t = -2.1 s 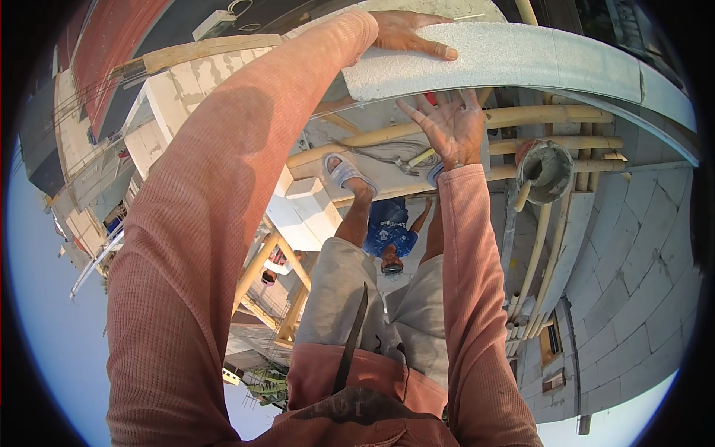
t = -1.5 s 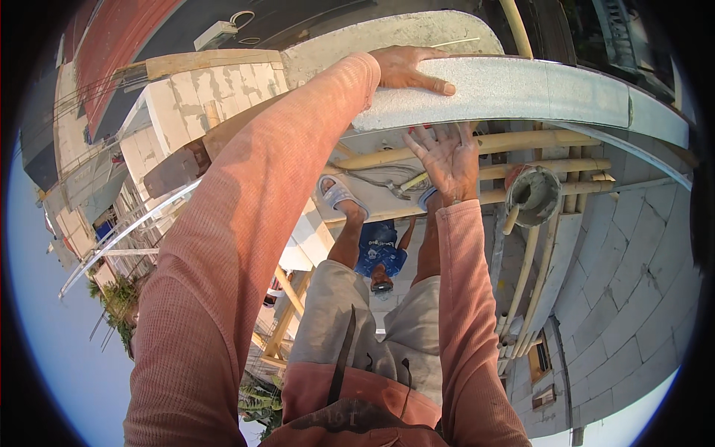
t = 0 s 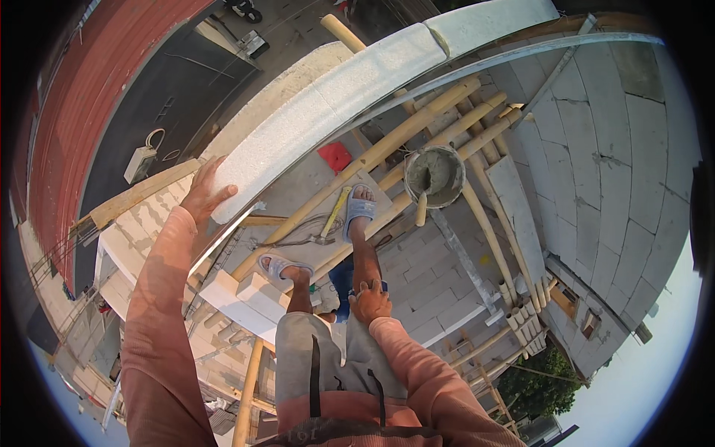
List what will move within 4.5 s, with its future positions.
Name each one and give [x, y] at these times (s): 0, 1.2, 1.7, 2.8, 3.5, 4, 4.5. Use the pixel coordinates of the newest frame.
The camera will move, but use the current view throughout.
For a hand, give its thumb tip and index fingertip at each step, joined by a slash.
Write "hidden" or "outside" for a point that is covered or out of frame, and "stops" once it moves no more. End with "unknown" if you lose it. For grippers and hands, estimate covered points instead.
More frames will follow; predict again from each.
mortar trowel with wooden handle: [425, 192] [425, 192] [425, 192] [425, 192] [450, 207] [447, 238] [441, 214]
left hand: [236, 187]/[224, 153] [245, 180]/[230, 146] [219, 170]/[206, 145] [286, 351]/[274, 342] [304, 344]/[269, 332] [299, 342]/[263, 328] [292, 341]/[256, 326]
right hand: [350, 295]/[362, 281] [357, 295]/[368, 278] [359, 292]/[370, 276] [395, 240]/[406, 239] [446, 226]/[454, 213] [449, 270]/[459, 250] [441, 227]/[435, 234]

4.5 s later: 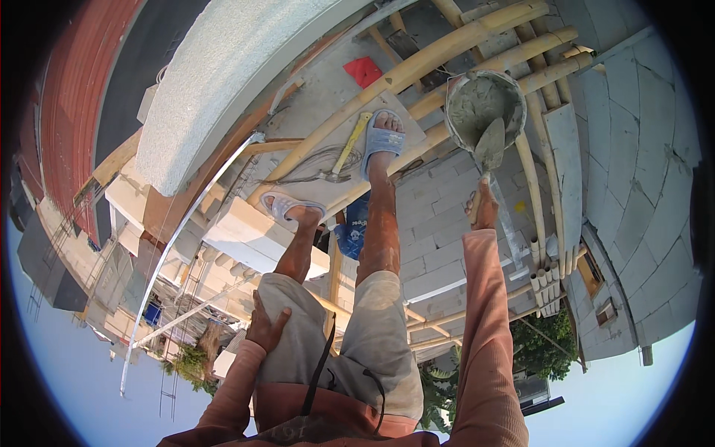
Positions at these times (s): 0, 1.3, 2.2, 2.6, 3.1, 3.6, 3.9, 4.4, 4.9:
mortar trowel with wooden handle: [487, 162] [321, 102] [218, 201] [203, 227] [302, 141] [275, 127] [255, 137] [325, 103] [275, 123]
left hand: [287, 309]/[250, 287] [280, 304]/[251, 285] [266, 305]/[241, 284] stops
right hand: [484, 178]/[475, 185] [335, 130]/[324, 131] [226, 215]/[225, 205] [223, 244]/[216, 239] [314, 175]/[300, 177] [275, 151]/[268, 148] [256, 157]/[253, 149] [331, 137]/[313, 136] [277, 142]/[276, 138]

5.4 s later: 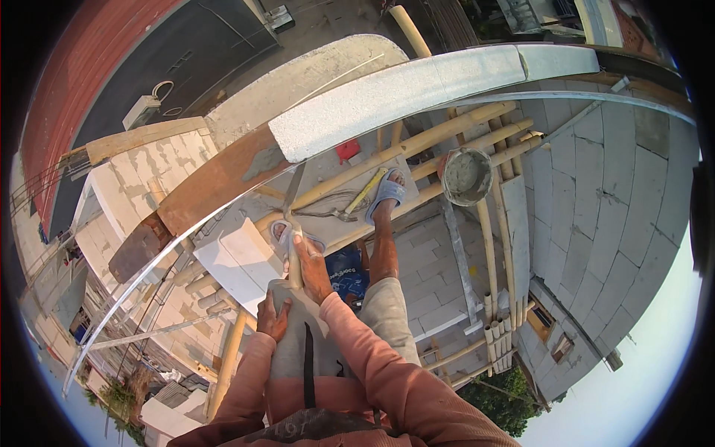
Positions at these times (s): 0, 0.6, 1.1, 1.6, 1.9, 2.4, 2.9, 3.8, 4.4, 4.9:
mortar trowel with wooden handle: [290, 203] [421, 251] [524, 102] [447, 245] [318, 242] [304, 181] [281, 198] [418, 93] [337, 82] [362, 64]
left hand: [291, 299]/[267, 287] [251, 220]/[233, 217] [235, 188]/[219, 186] [235, 193]/[221, 184] [232, 200]/[219, 187] [263, 201]/[248, 177] [271, 213]/[253, 192] [250, 197]/[211, 186] [252, 203]/[212, 188] unknown
right hand: [297, 235]/[287, 240] [441, 286]/[443, 275] [554, 128]/[545, 138] [461, 262]/[467, 267] [333, 264]/[339, 261] [310, 203]/[318, 213] [296, 206]/[295, 222] [442, 76]/[451, 91] [338, 66]/[354, 61] [362, 42]/[374, 37]

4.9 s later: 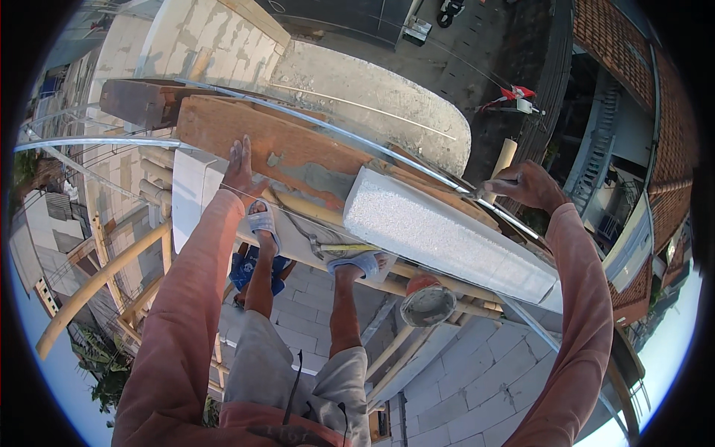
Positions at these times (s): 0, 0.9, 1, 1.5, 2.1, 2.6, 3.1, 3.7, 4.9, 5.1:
mortar trowel with wooden handle: [464, 192] [482, 209] [465, 208] [296, 292] [298, 209] [292, 230] [326, 210] [312, 205] [522, 235] [491, 207]
right hand: [486, 185]/[493, 181] [495, 207]/[502, 201] [504, 223]/[505, 217] [287, 324]/[287, 321] [282, 223]/[278, 226] [277, 254]/[289, 250] [313, 234]/[317, 230] [310, 232]/[292, 239] [544, 272]/[536, 249] [522, 223]/[515, 206]

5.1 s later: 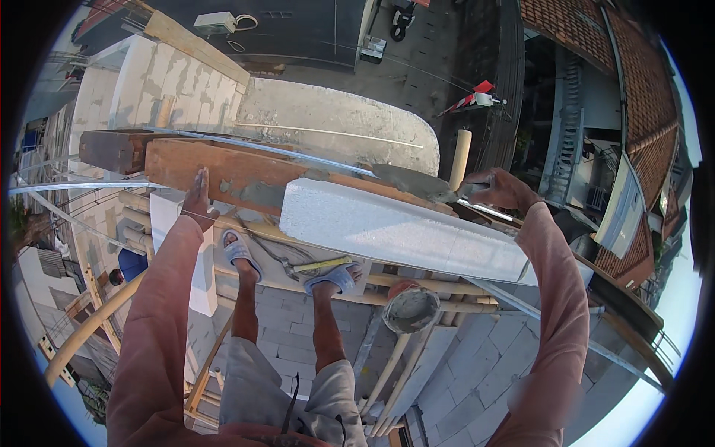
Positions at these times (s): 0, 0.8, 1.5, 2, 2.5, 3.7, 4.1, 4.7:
mortar trowel with wooden handle: [436, 190] [441, 198] [412, 193] [391, 185] [373, 186] [442, 200] [503, 225] [418, 200]
left hand: [215, 208]/[204, 165] [213, 210]/[202, 167] [213, 211]/[202, 167] [214, 212]/[203, 167] [216, 211]/[204, 166] [211, 207]/[204, 164] [216, 208]/[206, 163] [229, 212]/[216, 166]
right hand: [472, 198]/[463, 183] [466, 196]/[457, 181] [445, 195]/[436, 182] [420, 182]/[414, 169] [414, 182]/[403, 168] [468, 198]/[461, 180] [525, 218]/[518, 202] [435, 226]/[437, 218]

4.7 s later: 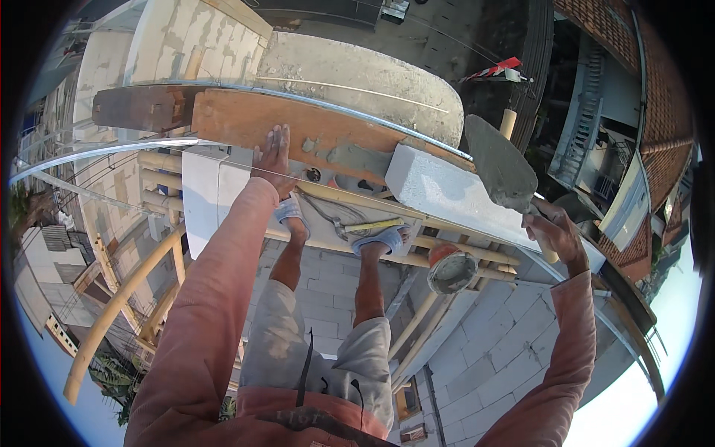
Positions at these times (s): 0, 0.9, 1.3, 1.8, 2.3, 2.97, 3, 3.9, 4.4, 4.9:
mortar trowel with wooden handle: [514, 184] [452, 138] [428, 177] [563, 275] [554, 252] [552, 252] [550, 250] [381, 303] [361, 294] [369, 294]
left hand: [296, 173]/[285, 122] [295, 176]/[289, 123] [280, 167]/[283, 118] [246, 205]/[235, 167] [242, 258]/[228, 221] [237, 269]/[226, 232] [237, 270]/[225, 233] [283, 250]/[276, 232] [376, 211]/[367, 160] [417, 159]/[458, 128]
right hand: [530, 210]/[524, 200] [471, 142]/[473, 158] [456, 217]/[434, 219] [549, 292]/[539, 284] [543, 257]/[540, 258] [538, 258]/[539, 259] [536, 257]/[538, 258] [380, 341]/[369, 327] [352, 320]/[342, 316] [358, 319]/[350, 318]

